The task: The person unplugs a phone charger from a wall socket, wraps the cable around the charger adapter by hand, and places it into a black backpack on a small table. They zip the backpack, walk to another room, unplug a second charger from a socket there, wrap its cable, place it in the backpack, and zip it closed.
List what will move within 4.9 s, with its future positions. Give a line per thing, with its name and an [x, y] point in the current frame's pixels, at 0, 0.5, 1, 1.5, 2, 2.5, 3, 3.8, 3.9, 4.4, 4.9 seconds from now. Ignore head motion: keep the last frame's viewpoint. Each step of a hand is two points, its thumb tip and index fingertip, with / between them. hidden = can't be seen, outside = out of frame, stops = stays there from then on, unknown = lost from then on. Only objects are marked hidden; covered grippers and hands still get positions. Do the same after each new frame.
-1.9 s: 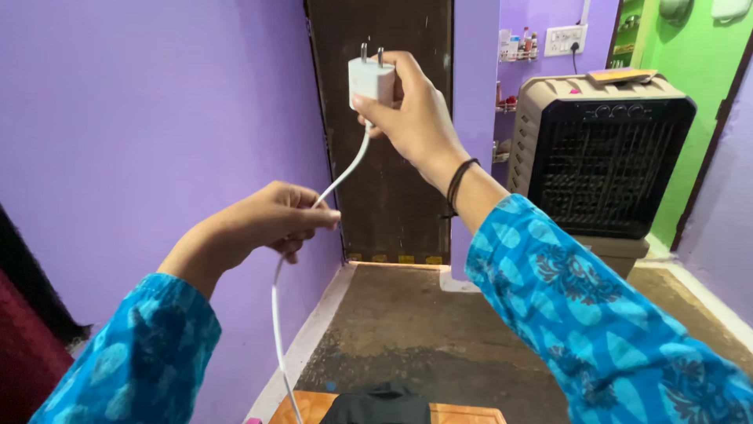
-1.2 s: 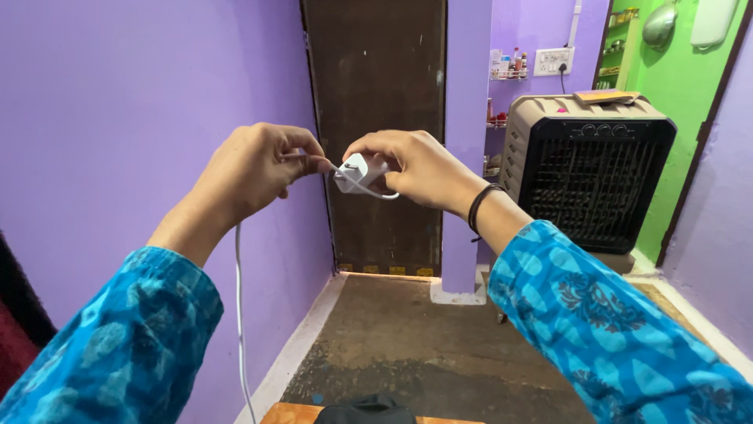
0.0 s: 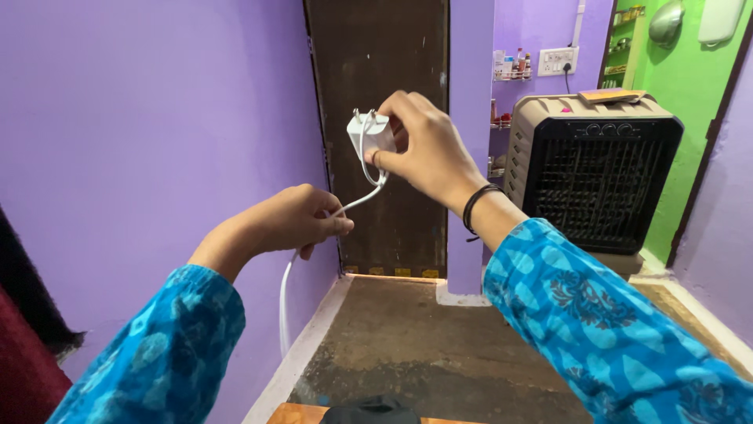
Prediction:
white phone charger with cable: [371, 137] [369, 177] [335, 145] [369, 110] [364, 155] [344, 144] [379, 114] [366, 193] [365, 193] [363, 129] [392, 138]
left hand: [349, 227]/[336, 236] [303, 175]/[304, 178] [316, 163]/[328, 164] [356, 238]/[343, 246] [310, 165]/[317, 167] [308, 139]/[335, 124] [347, 188]/[348, 185] [320, 157]/[328, 159] [316, 154]/[326, 155] [326, 186]/[339, 180] [355, 222]/[346, 220]
right hand: [370, 153]/[382, 123] [391, 172]/[356, 155] [370, 171]/[340, 138] [362, 126]/[388, 101] [397, 161]/[362, 131] [388, 165]/[344, 130] [392, 134]/[396, 100] [385, 187]/[356, 170] [401, 188]/[356, 166] [396, 157]/[369, 122] [395, 159]/[414, 131]

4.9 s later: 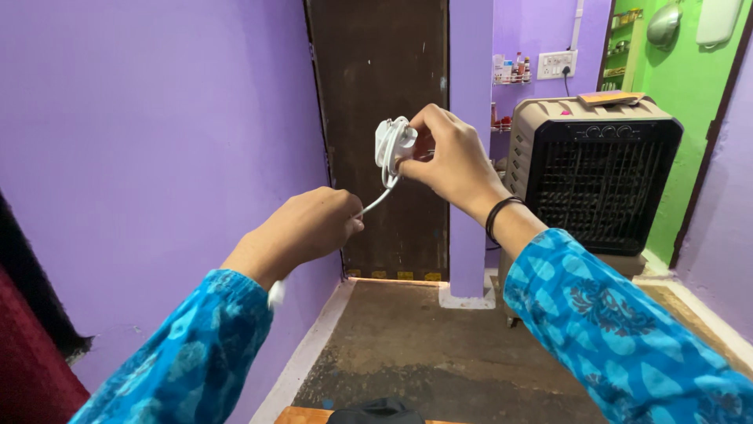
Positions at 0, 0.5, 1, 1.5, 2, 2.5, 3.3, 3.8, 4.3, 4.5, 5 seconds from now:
white phone charger with cable: [394, 144] [389, 186] [381, 206] [371, 176] [347, 148] [301, 136] [313, 148] [315, 150] [318, 150] [324, 154] [314, 153]
left hand: [359, 225]/[350, 224] [339, 214]/[337, 213] [335, 167]/[330, 176] [353, 142]/[346, 135] [370, 163]/[353, 129] [286, 104]/[303, 112] [304, 119]/[322, 124] [317, 121]/[325, 127] [319, 126]/[329, 120] [327, 132]/[340, 124] [311, 124]/[321, 121]
right hand: [398, 164]/[415, 137] [408, 192]/[384, 171] [414, 198]/[375, 175] [394, 179]/[365, 150] [364, 163]/[357, 136] [392, 184]/[350, 176] [351, 142]/[357, 129] [348, 150]/[337, 137] [330, 133]/[348, 111] [339, 129]/[354, 120] [323, 132]/[335, 121]

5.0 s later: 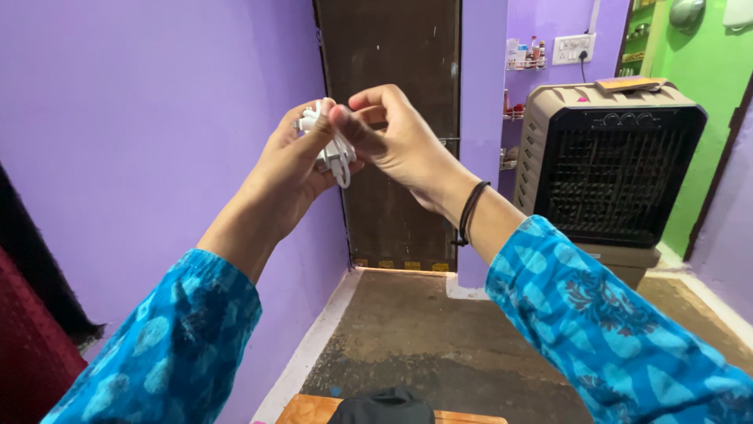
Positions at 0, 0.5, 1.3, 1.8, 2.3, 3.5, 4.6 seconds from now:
white phone charger with cable: [329, 141] [329, 170] [352, 205] [386, 242] [413, 300] outside outside
left hand: [327, 110]/[336, 106] [319, 128]/[341, 142] [332, 191]/[341, 196] [372, 231]/[375, 237] [402, 290]/[406, 290] outside outside
right hand: [341, 118]/[350, 106] [323, 187]/[330, 128] [363, 203]/[360, 182] [398, 238]/[389, 226] [424, 300]/[418, 285] outside outside

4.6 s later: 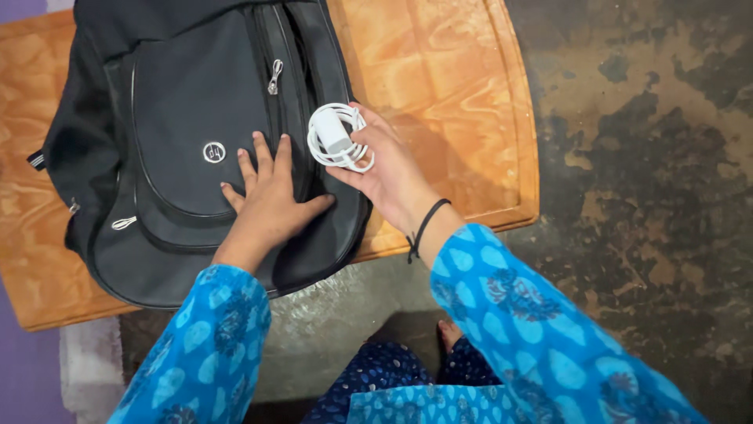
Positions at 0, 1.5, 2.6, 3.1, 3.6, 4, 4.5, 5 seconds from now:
white phone charger with cable: [337, 134] [327, 138] [261, 119] [262, 130] [263, 130] [262, 123] [280, 125] hidden
black backpack: [212, 135] [212, 135] [212, 147] [208, 144] [209, 143] [203, 143] [186, 137] [187, 134]
left hand: [331, 206]/[281, 138] [311, 200]/[293, 143] [70, 50]/[44, 61] [72, 70]/[42, 74] [100, 88]/[71, 93] [140, 103]/[115, 107] [248, 159]/[220, 164] [299, 197]/[277, 186]
right hand: [358, 135]/[351, 105] [345, 141]/[339, 122] [282, 106]/[281, 108] [270, 113]/[289, 85] [280, 123]/[300, 102] [287, 130]/[283, 105] [309, 122]/[303, 111] [318, 124]/[312, 116]

